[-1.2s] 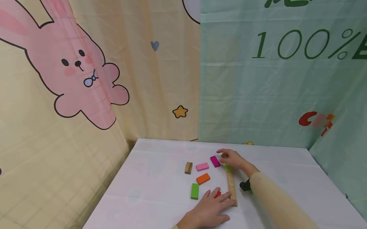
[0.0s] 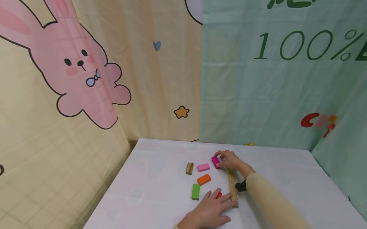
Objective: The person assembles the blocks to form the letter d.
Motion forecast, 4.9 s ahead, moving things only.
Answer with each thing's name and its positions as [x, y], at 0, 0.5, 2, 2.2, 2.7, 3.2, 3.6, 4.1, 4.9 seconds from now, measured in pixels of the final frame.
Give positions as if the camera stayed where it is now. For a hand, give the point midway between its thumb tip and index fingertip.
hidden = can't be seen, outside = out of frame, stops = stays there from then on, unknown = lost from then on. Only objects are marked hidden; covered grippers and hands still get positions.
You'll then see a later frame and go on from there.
magenta block: [216, 162] [216, 161] [216, 157] [218, 155] [221, 153] [225, 152] [228, 153] stops
right hand: [215, 162] [214, 162] [214, 156] [215, 154] [219, 151] [224, 151] [227, 152] [227, 154] [227, 156]

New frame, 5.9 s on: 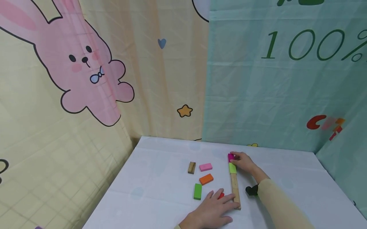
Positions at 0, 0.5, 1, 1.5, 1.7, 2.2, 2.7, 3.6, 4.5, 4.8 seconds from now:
right hand: [230, 158] [230, 158] [230, 160] [233, 168] [234, 176] [234, 189] stops

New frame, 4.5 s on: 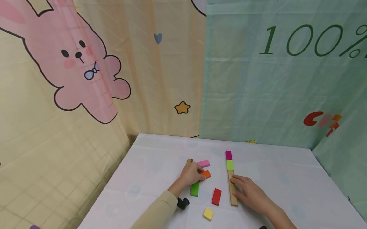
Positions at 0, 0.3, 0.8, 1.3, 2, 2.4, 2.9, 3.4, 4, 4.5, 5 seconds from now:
orange block: [205, 175] [206, 175] [208, 174] [212, 173] [220, 171] stops
left hand: [204, 177] [205, 177] [208, 175] [212, 172] [220, 171] [222, 171] [220, 170] [221, 170] [221, 169] [216, 162] [209, 159]

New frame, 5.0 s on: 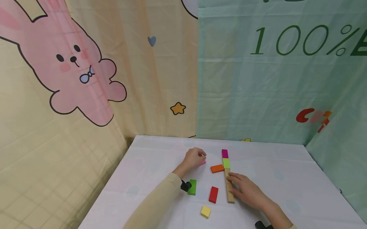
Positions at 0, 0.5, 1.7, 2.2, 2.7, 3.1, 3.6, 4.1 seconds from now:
left hand: [205, 158] [199, 160] [200, 164] [200, 163] [201, 163] [202, 163] [202, 165] [203, 168]

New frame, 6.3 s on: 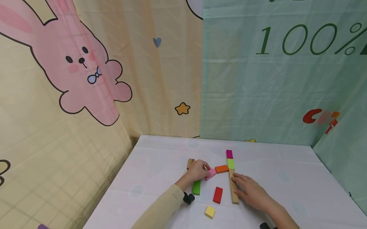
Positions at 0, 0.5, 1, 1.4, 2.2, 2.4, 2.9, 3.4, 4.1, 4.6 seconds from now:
left hand: [210, 173] [210, 173] [210, 173] [210, 172] [208, 170] [206, 171] [200, 177] [199, 185] [197, 189] [197, 189]

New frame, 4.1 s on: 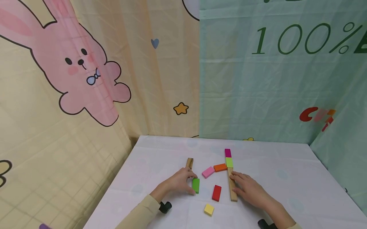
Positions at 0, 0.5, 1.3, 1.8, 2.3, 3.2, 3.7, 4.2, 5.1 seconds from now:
left hand: [196, 188] [196, 187] [198, 185] [201, 185] [201, 186] [200, 184] [200, 183] [198, 179] [192, 169]

